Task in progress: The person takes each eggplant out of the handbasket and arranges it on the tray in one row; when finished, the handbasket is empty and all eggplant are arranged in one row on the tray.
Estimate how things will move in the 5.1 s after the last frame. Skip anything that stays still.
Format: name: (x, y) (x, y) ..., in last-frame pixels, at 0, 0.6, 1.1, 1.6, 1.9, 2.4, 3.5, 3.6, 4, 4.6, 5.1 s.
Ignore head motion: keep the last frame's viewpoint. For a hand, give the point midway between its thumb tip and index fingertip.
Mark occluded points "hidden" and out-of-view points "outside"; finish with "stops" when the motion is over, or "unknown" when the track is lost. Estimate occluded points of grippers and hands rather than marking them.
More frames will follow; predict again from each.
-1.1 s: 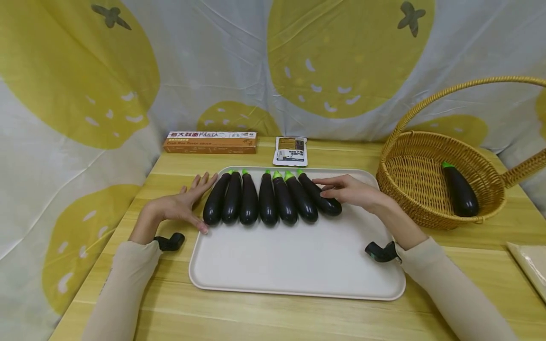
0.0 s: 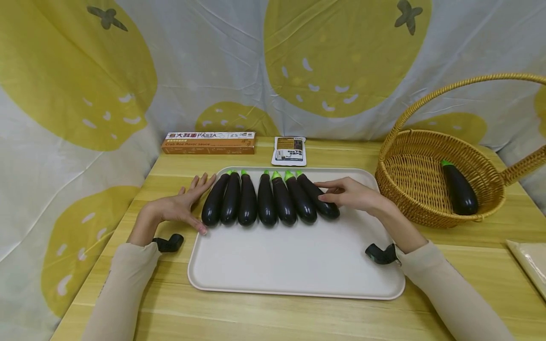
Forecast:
dark purple eggplant with green stem: (459, 189) (459, 189) (459, 189) (459, 189) (459, 189) (461, 188) hidden hidden (450, 183) (440, 185) (387, 187)
right hand: (311, 191) (314, 188) (330, 180) (399, 166) (430, 162) (450, 166) unknown

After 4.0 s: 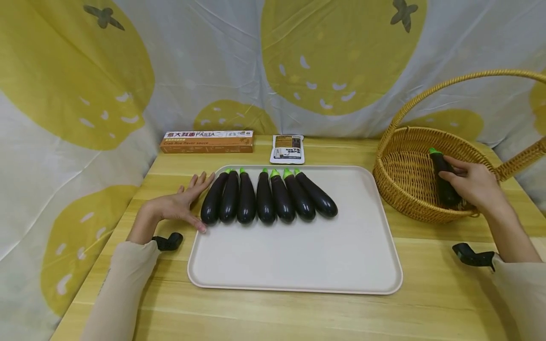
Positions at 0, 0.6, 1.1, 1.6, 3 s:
dark purple eggplant with green stem: (444, 177) (435, 178) (382, 181) (336, 186) (333, 190)
right hand: (440, 161) (429, 161) (377, 171) (325, 176) (319, 182)

